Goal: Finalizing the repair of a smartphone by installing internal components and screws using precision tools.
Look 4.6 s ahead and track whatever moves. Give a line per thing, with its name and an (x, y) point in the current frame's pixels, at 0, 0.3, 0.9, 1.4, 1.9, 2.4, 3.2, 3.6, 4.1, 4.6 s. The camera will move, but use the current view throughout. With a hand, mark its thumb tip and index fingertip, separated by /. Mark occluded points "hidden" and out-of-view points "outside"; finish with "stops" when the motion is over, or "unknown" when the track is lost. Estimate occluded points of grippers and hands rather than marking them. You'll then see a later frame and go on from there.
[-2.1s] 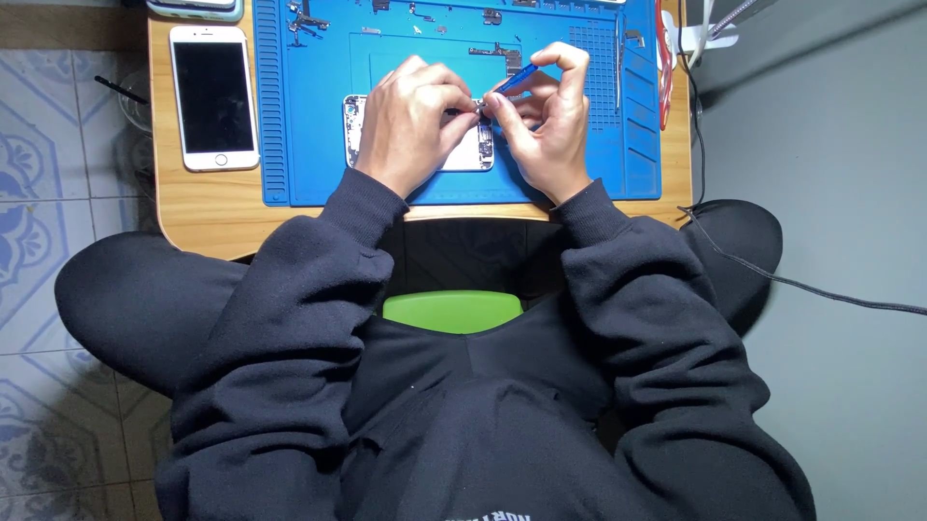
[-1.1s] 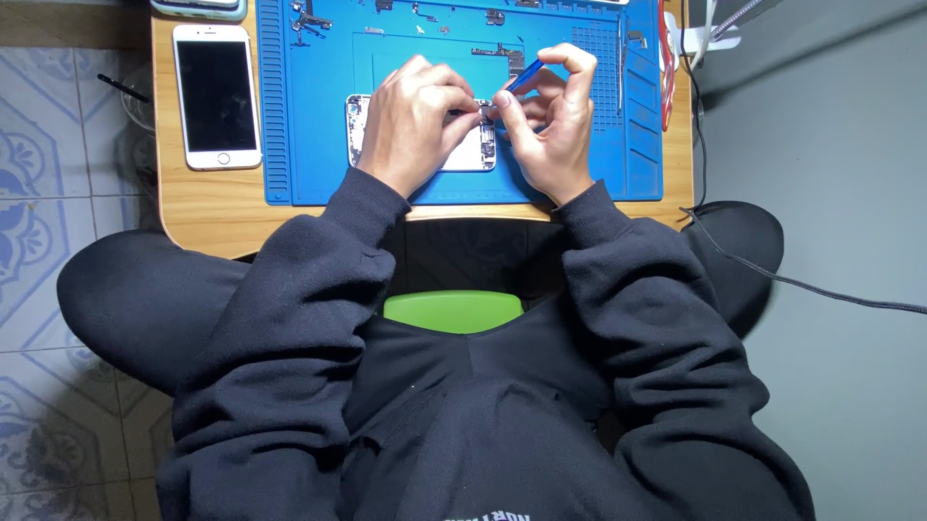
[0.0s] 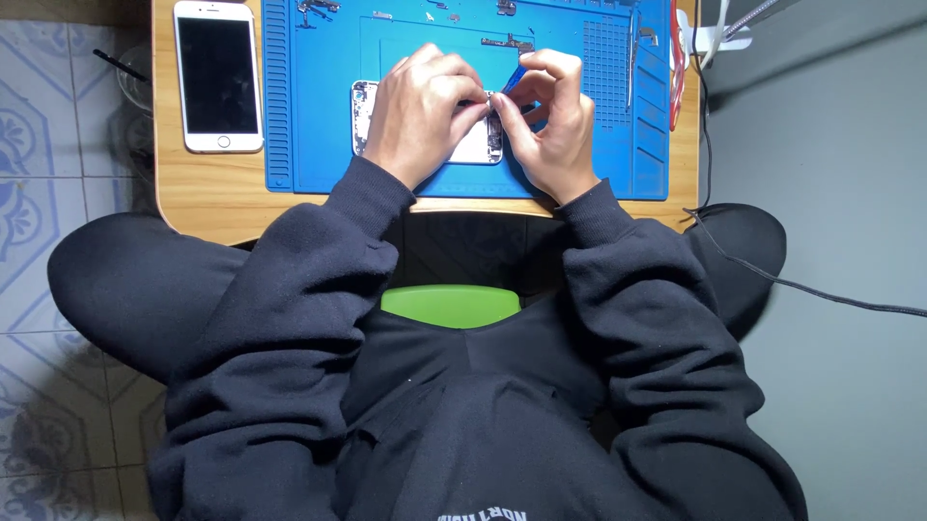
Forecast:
right hand: (498, 96)/(526, 56) (496, 99)/(524, 59) (500, 87)/(513, 75) (491, 92)/(499, 84) (486, 97)/(501, 100) (501, 84)/(508, 73) (493, 85)/(504, 79) (491, 85)/(508, 94) (489, 81)/(514, 88) (478, 88)/(502, 92)

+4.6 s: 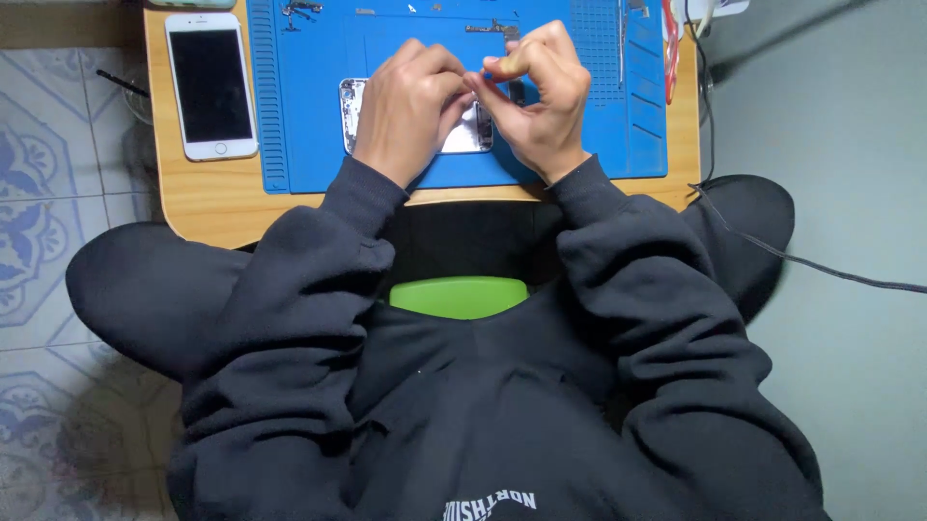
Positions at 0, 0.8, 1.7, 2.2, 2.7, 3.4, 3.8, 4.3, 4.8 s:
blue precision screwdriver: (488, 72) (490, 61) (485, 80) (484, 80) (490, 31) outside outside stops
left hand: (463, 90)/(464, 91) (459, 98)/(455, 95) (454, 106)/(455, 87) (451, 107)/(447, 91) (452, 109)/(449, 75) (453, 112)/(445, 77) (446, 107)/(442, 96) (454, 119)/(440, 72) (451, 117)/(443, 75)
right hand: (469, 77)/(493, 79) (477, 67)/(491, 50) (491, 87)/(485, 77) (487, 77)/(483, 78) (475, 75)/(473, 72) outside outside outside outside

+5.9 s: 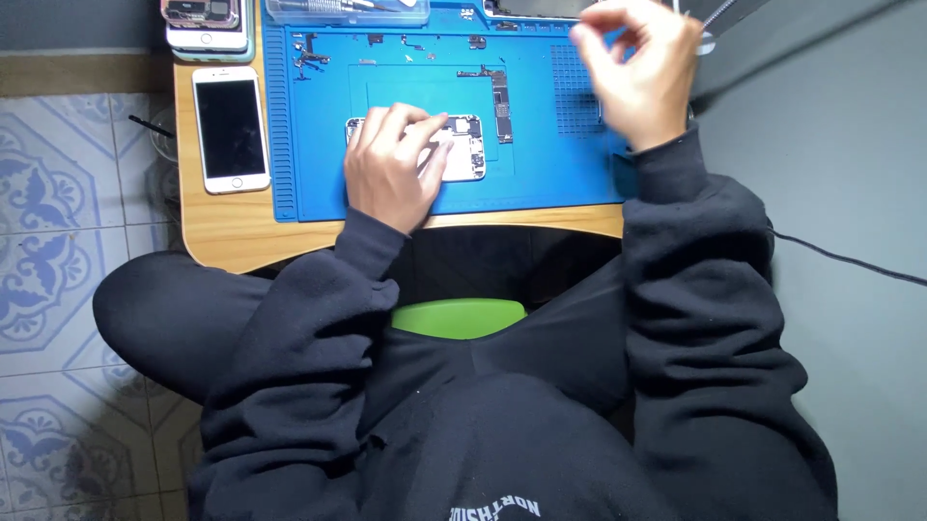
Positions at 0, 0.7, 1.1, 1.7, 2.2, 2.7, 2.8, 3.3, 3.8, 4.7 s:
small metal phone bracket: hidden (464, 130) (459, 130) (463, 131) (466, 136) (469, 141) (470, 143) (471, 146) stops
left hand: (440, 139)/(441, 117) (456, 143)/(458, 128) (452, 138)/(458, 128) (456, 142)/(457, 122) (458, 144)/(462, 130) (459, 145)/(462, 134) (460, 146)/(463, 136) (460, 150)/(465, 139) (462, 152)/(467, 142) (463, 154)/(469, 146)
right hand: (579, 25)/(578, 18) (472, 134)/(470, 124) (463, 133)/(464, 123) (469, 141)/(476, 126) (471, 141)/(471, 124) (471, 142)/(479, 132) (473, 143)/(478, 136) (473, 144)/(478, 139) (474, 147)/(482, 145) (474, 155)/(487, 151)

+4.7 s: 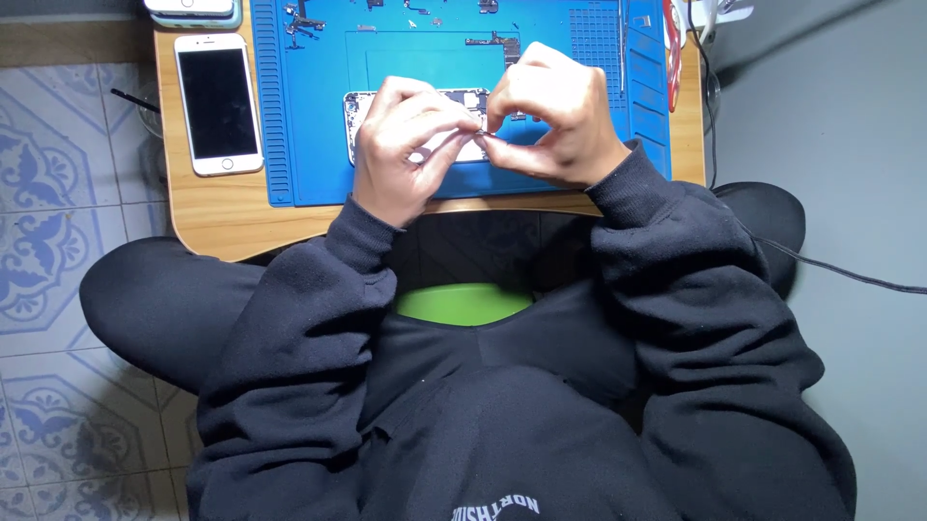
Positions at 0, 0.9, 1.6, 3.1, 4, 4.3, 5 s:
small metal phone bracket: (481, 132) (480, 127) (479, 122) (449, 95) (452, 103) stops
left hand: (469, 133)/(475, 125) (466, 128)/(472, 119) (467, 127)/(470, 117) (437, 101)/(434, 96) (435, 96)/(429, 102) (436, 95)/(435, 94) (435, 98)/(435, 102)
right hand: (481, 135)/(495, 130) (481, 128)/(490, 124) (480, 128)/(487, 119) (464, 93)/(461, 92) (468, 106)/(469, 103) (470, 104)/(469, 102) (470, 93)/(472, 97)

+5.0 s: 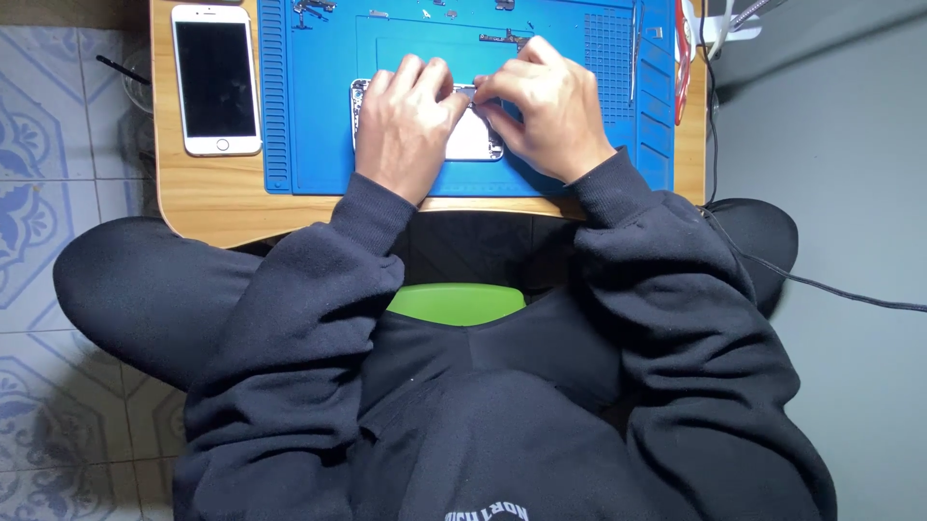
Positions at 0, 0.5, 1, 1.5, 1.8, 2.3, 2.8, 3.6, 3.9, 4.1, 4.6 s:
right hand: (483, 93)/(485, 97) (476, 95)/(478, 98) (479, 96)/(480, 95) (479, 99)/(466, 91) (479, 97)/(473, 95) (474, 103)/(477, 102) (470, 100)/(475, 99) (466, 93)/(474, 89) (469, 96)/(478, 97) stops

